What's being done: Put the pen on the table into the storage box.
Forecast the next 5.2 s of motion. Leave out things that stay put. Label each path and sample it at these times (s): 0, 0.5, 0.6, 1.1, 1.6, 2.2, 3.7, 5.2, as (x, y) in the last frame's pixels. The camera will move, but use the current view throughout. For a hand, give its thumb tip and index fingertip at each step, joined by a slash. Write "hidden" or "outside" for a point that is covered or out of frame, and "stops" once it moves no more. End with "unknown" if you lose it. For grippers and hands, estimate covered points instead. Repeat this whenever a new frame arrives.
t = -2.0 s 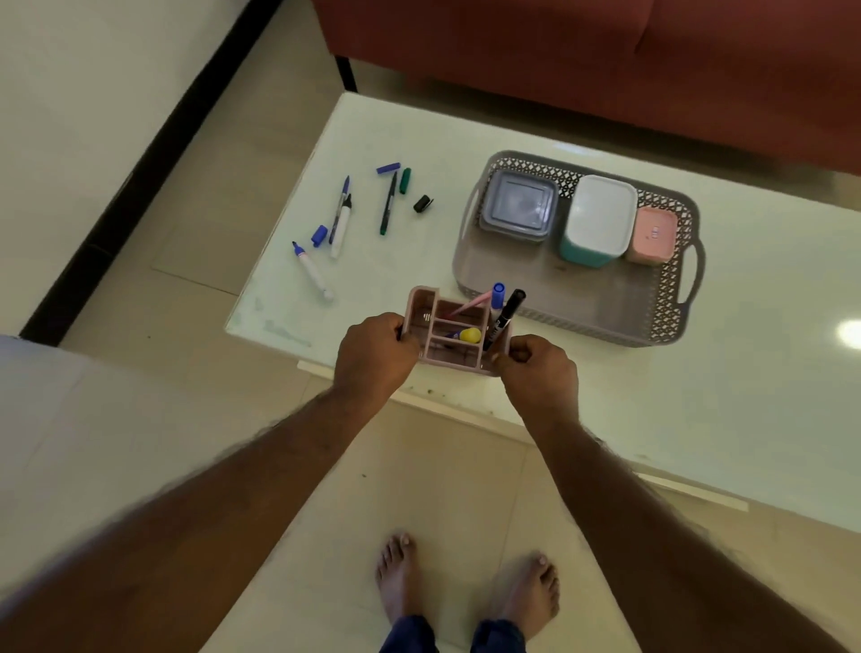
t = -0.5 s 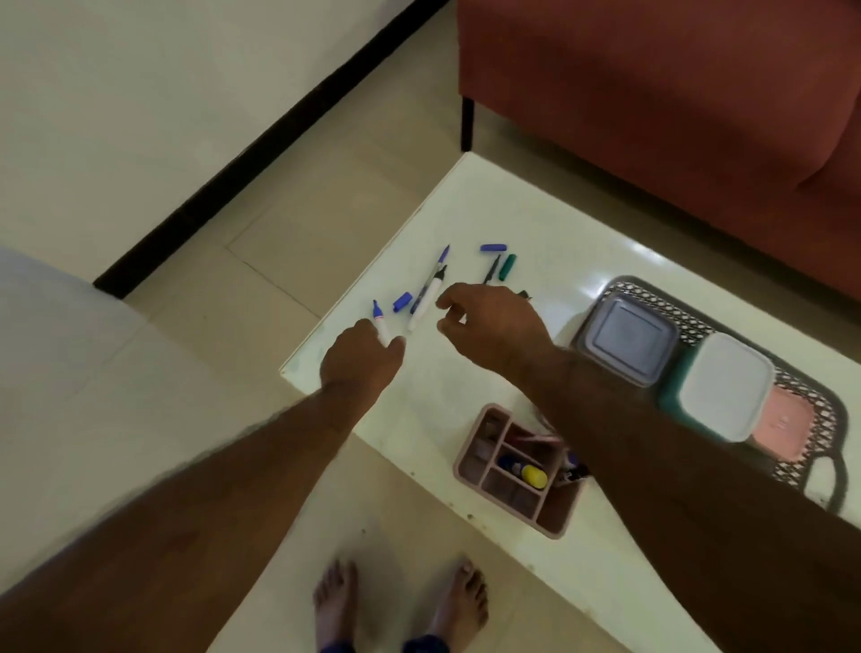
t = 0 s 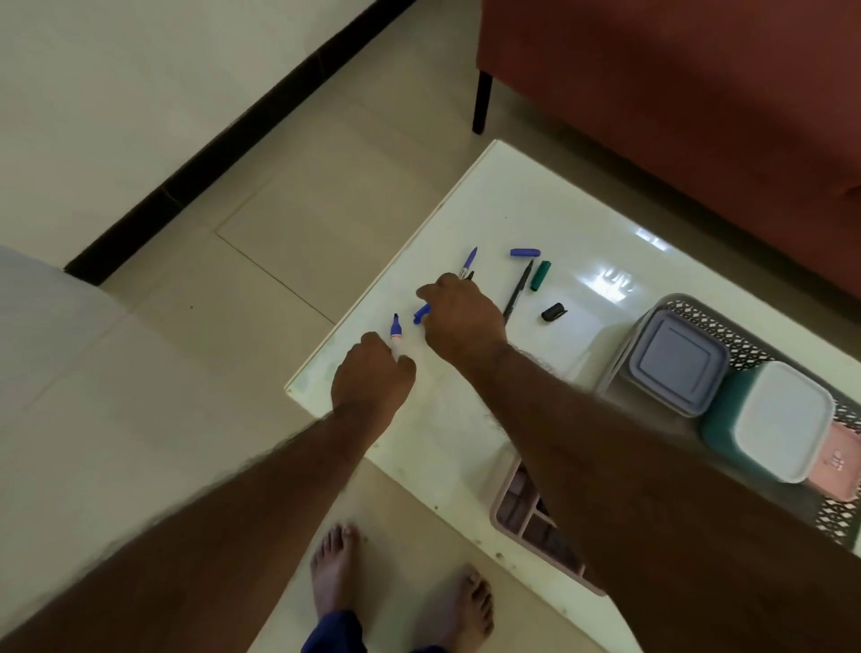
white marker with blue tip: (397, 342) (391, 332) (391, 325) (437, 330) (475, 345) (512, 342) (627, 557) (614, 541)
blue marker cap: (421, 314) (418, 296) (431, 282) (491, 300) (507, 324) (539, 326) (653, 558) (644, 539)
left hand: (400, 341)/(384, 358) (398, 341)/(381, 350) (395, 335)/(380, 341) (434, 340)/(430, 339) (483, 354)/(472, 346) (519, 350)/(508, 346) (591, 509)/(581, 448) (465, 350)/(450, 328)
right hand: (436, 316)/(423, 292) (426, 297)/(420, 286) (436, 280)/(430, 268) (503, 301)/(499, 285) (526, 323)/(521, 305) (562, 326)/(556, 310) (663, 573)/(661, 535) (555, 330)/(543, 313)

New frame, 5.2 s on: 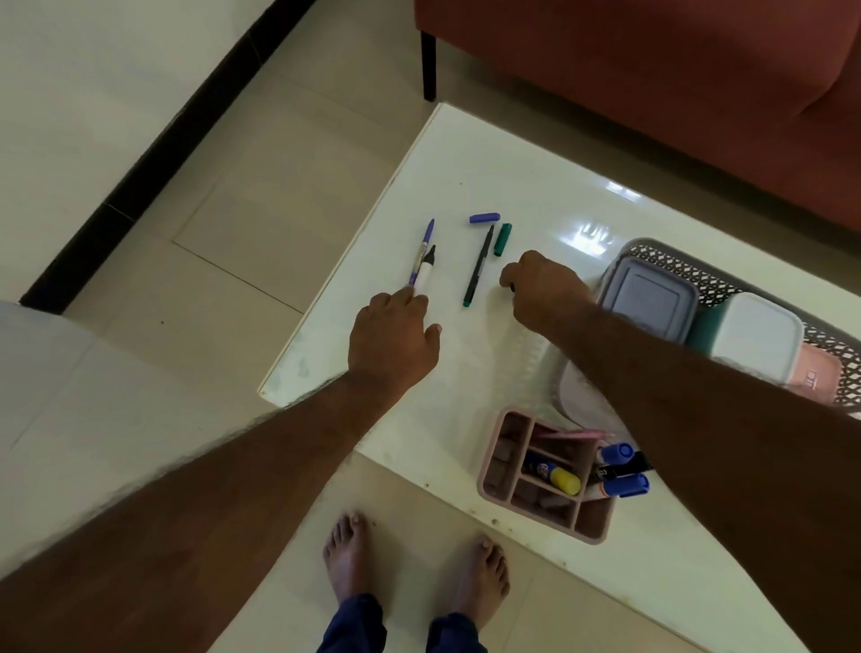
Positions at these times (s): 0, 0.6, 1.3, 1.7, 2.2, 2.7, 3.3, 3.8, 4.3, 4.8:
white marker with black tip: (424, 275) (442, 327) (486, 324) (521, 350) (537, 368) (555, 360) (624, 374) (652, 530) (595, 517) hidden
black marker cap: (513, 285) (518, 282) (559, 289) (591, 311) (600, 344) (601, 348) (698, 359) (729, 514) (623, 516) hidden
left hand: (434, 326)/(417, 306) (438, 347)/(424, 335) (485, 347)/(475, 336) (520, 376)/(506, 356) (538, 396)/(522, 370) (552, 378)/(539, 369) (617, 397)/(603, 386) (625, 540)/(585, 449) (597, 552)/(557, 434) (573, 542)/(536, 431)
right hand: (522, 293)/(509, 278) (516, 283)/(515, 268) (574, 290)/(568, 269) (604, 315)/(603, 290) (613, 348)/(611, 321) (606, 354)/(612, 327) (666, 371)/(700, 332) (706, 529)/(725, 486) (613, 520)/(628, 485) (597, 488)/(636, 465)

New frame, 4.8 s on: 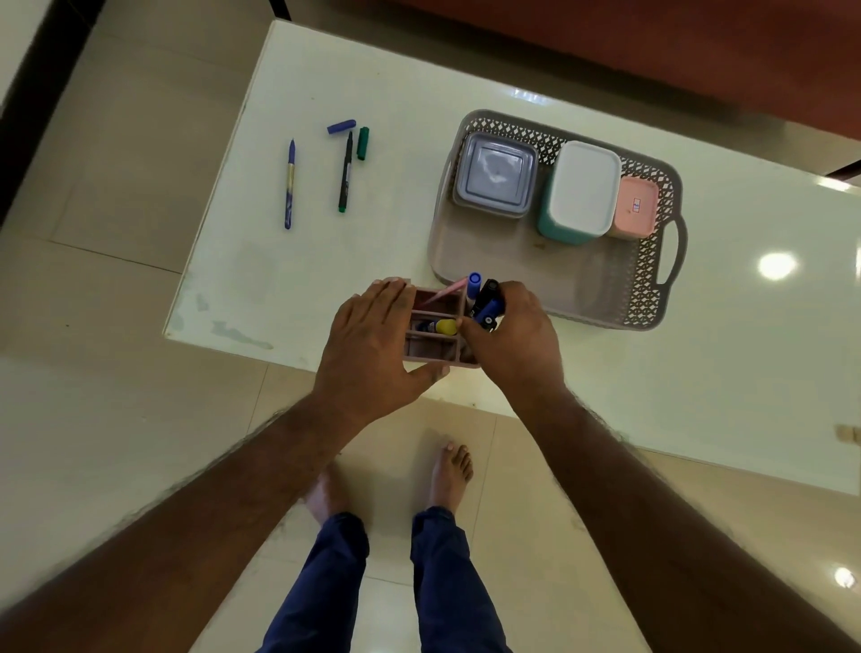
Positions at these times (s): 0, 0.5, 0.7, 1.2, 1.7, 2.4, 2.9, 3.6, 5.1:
blue and gold pen: (289, 184) (289, 184) (289, 184) (289, 184) (289, 184) (281, 177) (235, 186) (291, 181) (374, 175)
slim blue pen cap: (340, 127) (340, 127) (340, 127) (340, 127) (340, 127) hidden hidden (345, 106) (407, 136)
left hand: (445, 360)/(406, 288) (431, 354)/(396, 285) (428, 343)/(392, 273) (360, 272)/(330, 237) (299, 224)/(281, 197) (284, 203)/(278, 211) (236, 219)/(231, 212) (271, 207)/(270, 193) (360, 194)/(354, 186)
right hand: (461, 317)/(491, 293) (458, 322)/(497, 285) (454, 306)/(507, 273) (442, 212)/(470, 193) (323, 172)/(332, 139) (321, 145)/(322, 129) (285, 187)/(276, 174) (333, 115)/(326, 96) (389, 154)/(390, 137)

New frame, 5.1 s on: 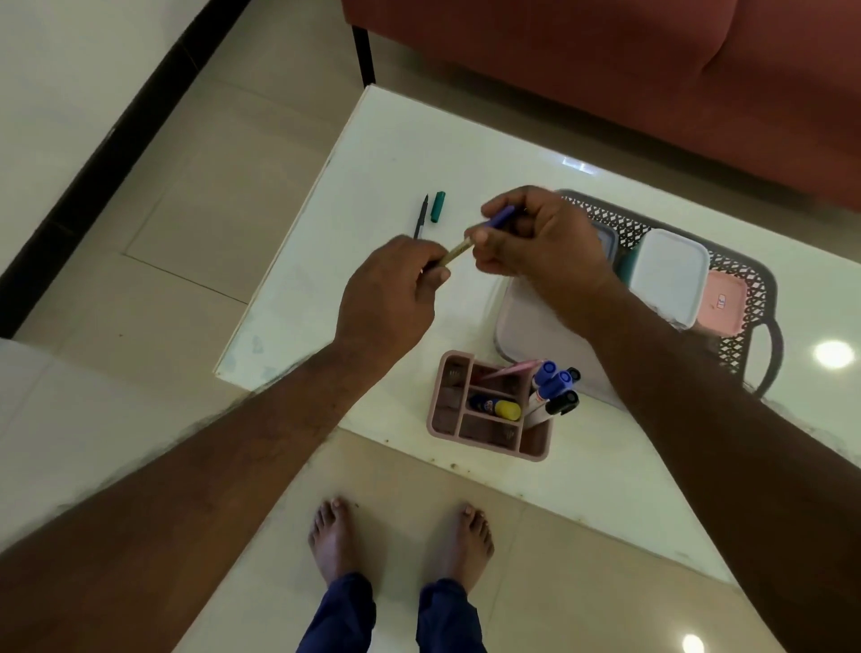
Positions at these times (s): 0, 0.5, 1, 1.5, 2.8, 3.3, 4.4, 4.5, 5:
blue and gold pen: (457, 250) (539, 319) (583, 313) (547, 320) (506, 355) (494, 356) stops
slim blue pen cap: (500, 218) (565, 272) (617, 268) (580, 281) (518, 329) (499, 338) stops
black pen with green end: (421, 218) (421, 218) (421, 218) (421, 218) (421, 218) (421, 218) (399, 223) (381, 229) (395, 242)
green pen cap: (437, 206) (437, 206) (437, 206) (437, 206) (437, 206) (437, 206) (436, 207) (435, 214) (442, 185)
pink pen: (510, 370) (510, 370) (510, 370) (510, 370) (483, 348) stops
left hand: (442, 269)/(436, 259) (488, 364)/(489, 321) (529, 373)/(542, 336) (479, 360)/(482, 348) (485, 353)/(485, 343) (495, 358)/(486, 323) (407, 257)/(402, 250) (393, 257)/(392, 261) (386, 272)/(385, 252)
right hand: (482, 237)/(485, 219) (549, 293)/(557, 268) (600, 281)/(608, 259) (569, 291)/(571, 277) (510, 339)/(507, 325) (503, 360)/(499, 313) (445, 224)/(433, 196) (435, 223)/(431, 201) (434, 189)/(451, 170)

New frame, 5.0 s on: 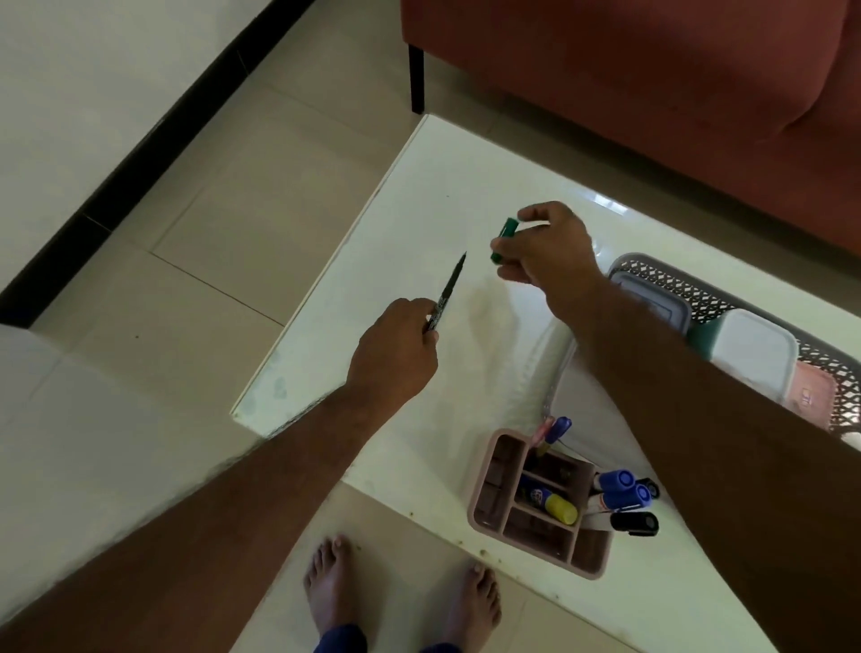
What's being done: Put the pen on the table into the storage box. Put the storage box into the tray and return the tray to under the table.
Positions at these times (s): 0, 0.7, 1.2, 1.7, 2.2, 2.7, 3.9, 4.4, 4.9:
pink compartment storage box: (542, 504) (542, 504) (542, 504) (542, 504) (542, 504) (542, 504) (547, 500) (614, 514) (758, 462)
black pen with green end: (445, 296) (508, 322) (539, 339) (596, 355) (683, 466) (588, 497) (840, 491) stops
green pen cap: (504, 240) (576, 263) (589, 308) (656, 327) (769, 431) (626, 488) outside stops
left hand: (433, 329)/(432, 304) (482, 347)/(484, 320) (523, 344)/(513, 334) (566, 355)/(560, 350) (580, 458)/(547, 383) (548, 600)/(514, 423) (527, 573)/(523, 441) (594, 612)/(579, 415) (746, 540)/(733, 377)
right hand: (497, 245)/(518, 225) (565, 256)/(574, 236) (581, 285)/(585, 274) (634, 302)/(639, 284) (692, 405)/(716, 363) (581, 461)/(582, 431) (615, 544)/(612, 507) (705, 569)/(699, 530) (852, 524)/(843, 483)

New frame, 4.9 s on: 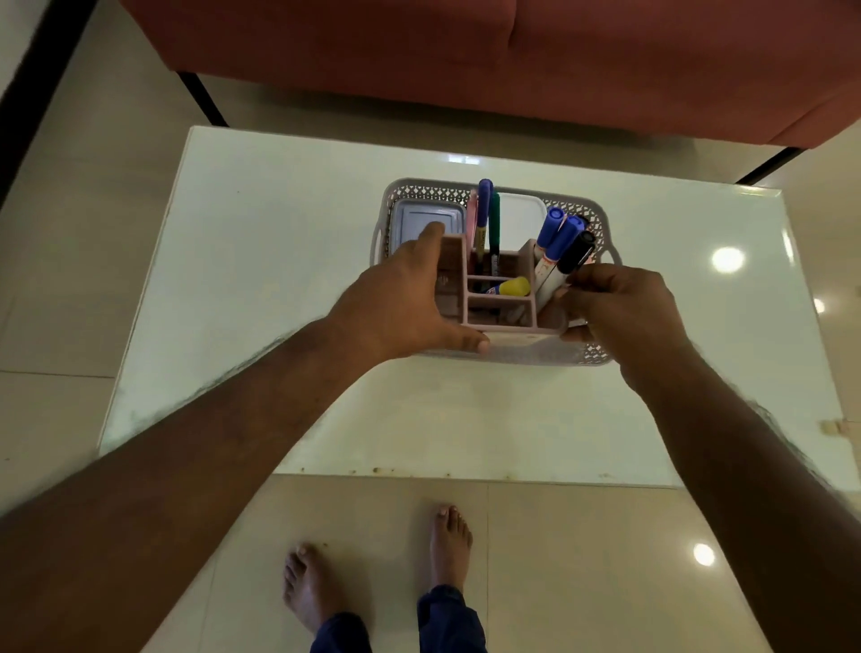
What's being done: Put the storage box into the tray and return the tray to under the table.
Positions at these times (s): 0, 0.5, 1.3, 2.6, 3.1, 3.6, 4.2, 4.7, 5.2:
pink compartment storage box: (498, 289) (485, 313) (418, 352) stops
gray perforated tray: (495, 269) (495, 269) (495, 269) (462, 288) (355, 406) (307, 642) (322, 612) (335, 476) (337, 440)
left hand: (489, 343)/(452, 235) (484, 361)/(449, 267) (399, 288)/(356, 258) (336, 312)/(337, 280) (187, 446)/(197, 406) outside (217, 641)/(227, 608) (254, 512)/(262, 488) (266, 457)/(266, 437)
right hand: (566, 303)/(558, 279) (545, 328)/(529, 310) (598, 304)/(642, 286) (582, 336)/(574, 311) (509, 474)/(496, 434) outside/(455, 649) outside/(405, 622) (406, 510)/(401, 487) (403, 454)/(400, 446)

